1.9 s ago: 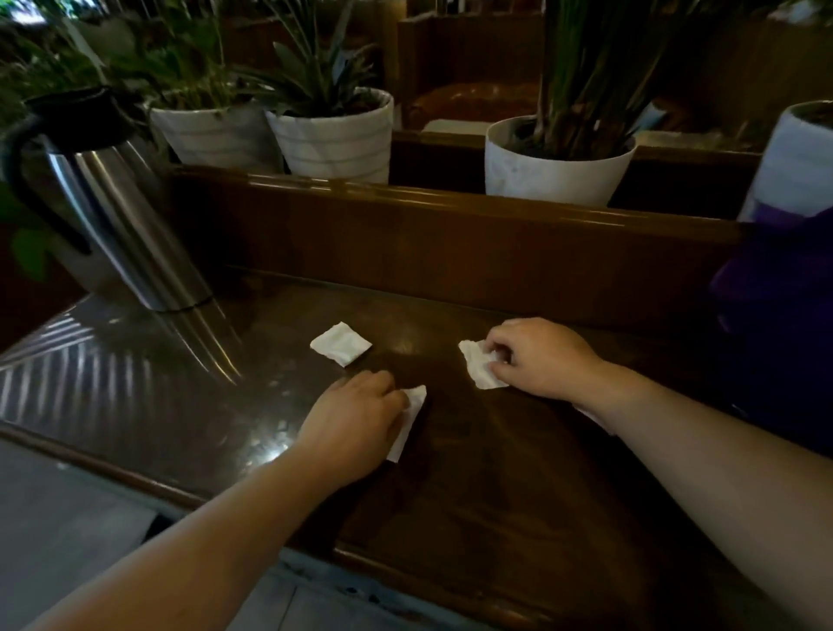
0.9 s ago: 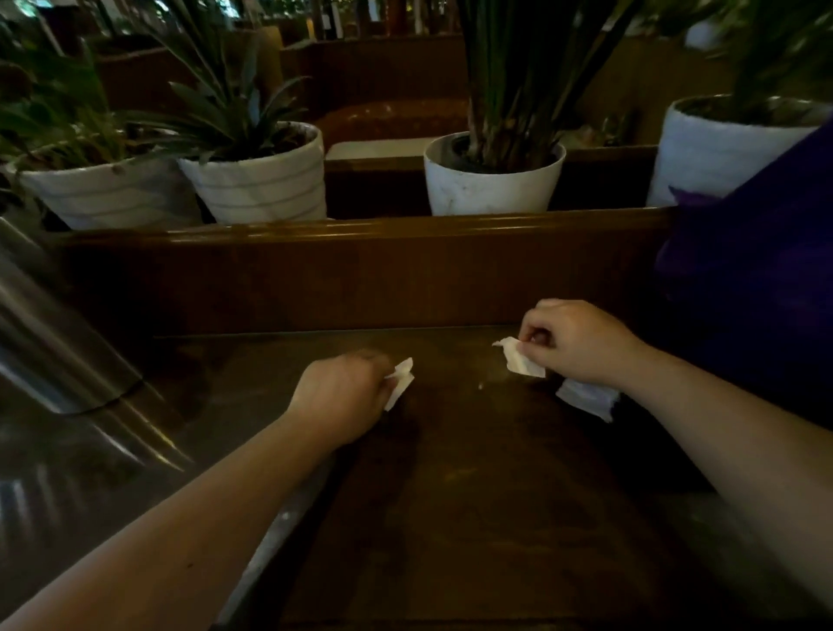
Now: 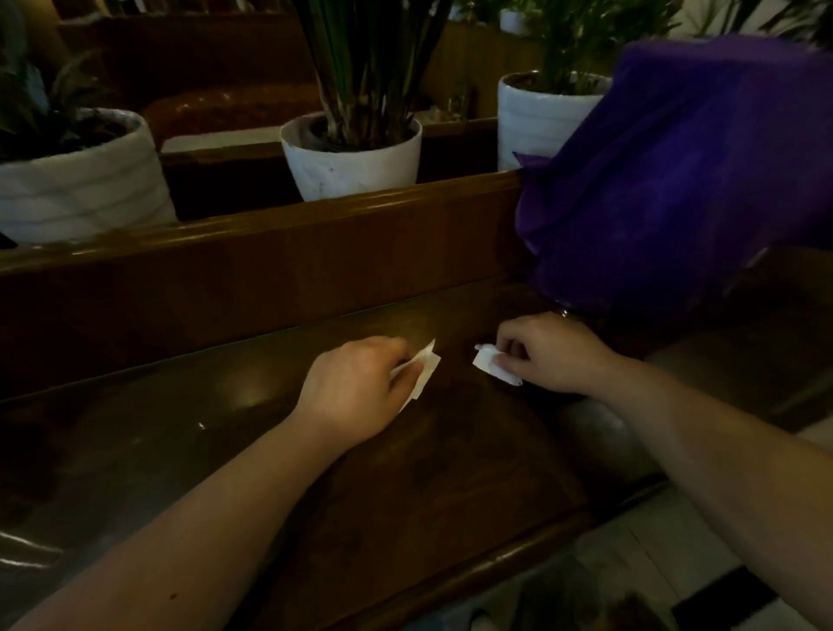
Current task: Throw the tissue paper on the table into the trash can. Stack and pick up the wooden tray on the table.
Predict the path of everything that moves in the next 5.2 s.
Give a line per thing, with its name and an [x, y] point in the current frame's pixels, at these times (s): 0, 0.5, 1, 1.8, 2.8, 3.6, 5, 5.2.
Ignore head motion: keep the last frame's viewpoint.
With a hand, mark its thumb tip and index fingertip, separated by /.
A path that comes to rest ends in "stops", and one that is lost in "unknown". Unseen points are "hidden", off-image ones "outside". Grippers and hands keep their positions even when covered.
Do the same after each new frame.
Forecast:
flat white tissue: [422, 371] [593, 458] outside outside outside hidden hidden hidden
crumpled white tissue: [495, 364] [666, 467] outside outside hidden hidden hidden hidden
left hand: [425, 356]/[420, 355] [614, 440]/[596, 435] outside outside outside outside unknown
right hand: [492, 360]/[499, 358] [664, 460]/[683, 465] outside outside outside outside unknown

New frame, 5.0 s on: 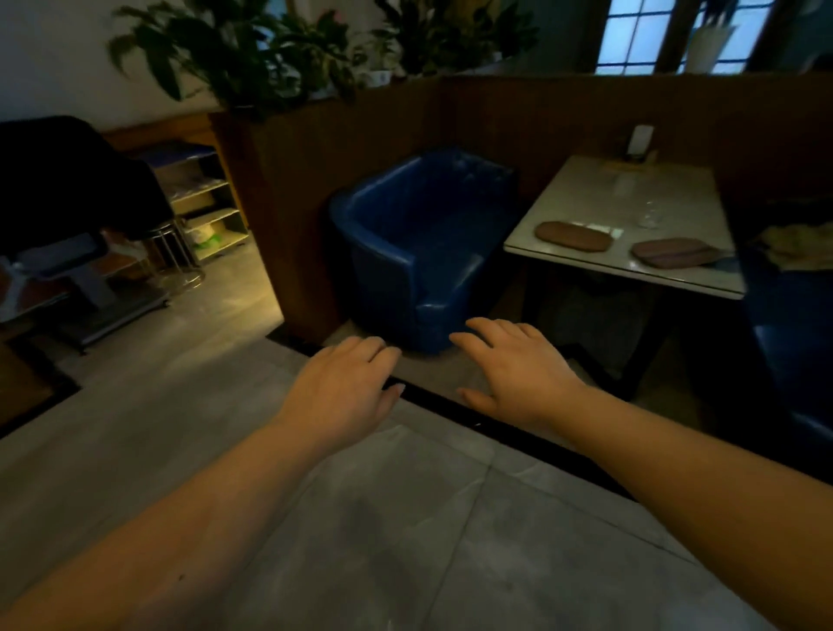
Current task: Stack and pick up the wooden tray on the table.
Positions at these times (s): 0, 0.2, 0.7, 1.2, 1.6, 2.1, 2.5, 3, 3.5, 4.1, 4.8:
plain wooden tray: [573, 235] [573, 235] [573, 235] [573, 235] [573, 235] [573, 235] [573, 235] [573, 235] [594, 232] [666, 246] [673, 251]
left hand: [407, 381]/[404, 343] [471, 337]/[465, 306] [513, 237]/[511, 224] [544, 198]/[546, 190] [578, 187]/[576, 183] [561, 205]/[558, 206] [545, 211]/[538, 216] [544, 221]/[542, 225] [561, 222]/[556, 225] [632, 240]/[628, 245] [642, 251]/[639, 255]
right hand: [456, 391]/[452, 329] [508, 347]/[504, 295] [547, 253]/[553, 221] [575, 226]/[588, 206] [614, 209]/[622, 196] [613, 218]/[621, 212] [611, 225]/[621, 230] [606, 234]/[612, 239] [629, 230]/[635, 231] [698, 234]/[703, 238] [703, 237]/[705, 240]

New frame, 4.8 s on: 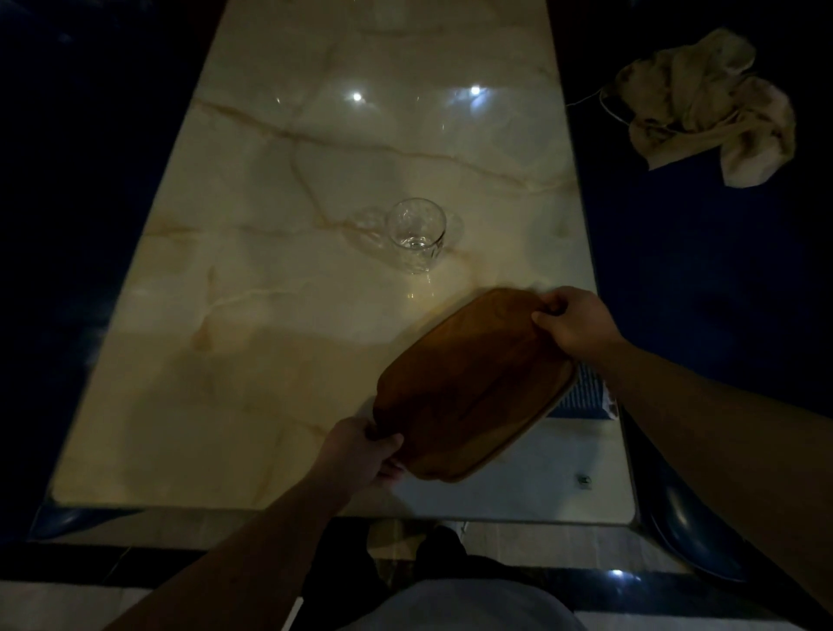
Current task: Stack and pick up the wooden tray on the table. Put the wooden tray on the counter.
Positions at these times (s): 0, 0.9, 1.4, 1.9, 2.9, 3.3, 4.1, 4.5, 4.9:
plain wooden tray: [472, 383] [475, 387] [472, 383] [473, 383] outside outside hidden hidden hidden
left hand: [399, 435]/[394, 450] [409, 439]/[405, 453] [407, 432]/[396, 444] [390, 424]/[389, 442] outside unknown
right hand: [532, 312]/[537, 305] [533, 318]/[538, 301] [540, 324]/[535, 304] [556, 327]/[549, 332] [170, 474]/[124, 463] outside unknown

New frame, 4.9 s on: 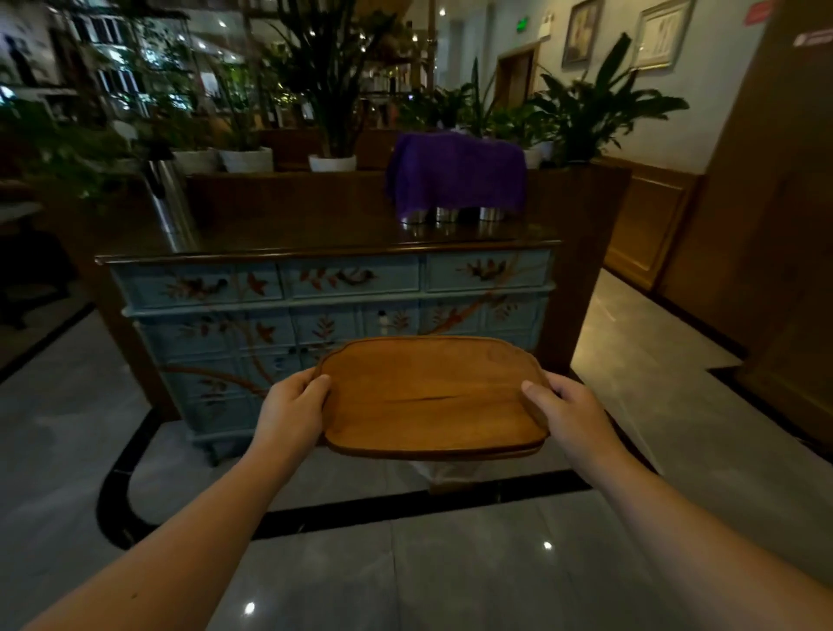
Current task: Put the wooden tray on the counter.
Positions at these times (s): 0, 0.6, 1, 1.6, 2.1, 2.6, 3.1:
plain wooden tray: [432, 396] [355, 287] [341, 239] [307, 220] [318, 223] stops
left hand: [327, 368]/[336, 363] [286, 268]/[298, 270] [287, 225]/[291, 230] [265, 209]/[264, 214] [280, 218]/[283, 224] [293, 216]/[289, 221] [292, 219]/[287, 223]
right hand: [524, 378]/[509, 377] [410, 279]/[404, 282] [381, 230]/[377, 233] [338, 212]/[338, 218] [342, 217]/[349, 223] [347, 214]/[357, 219] [343, 216]/[360, 217]

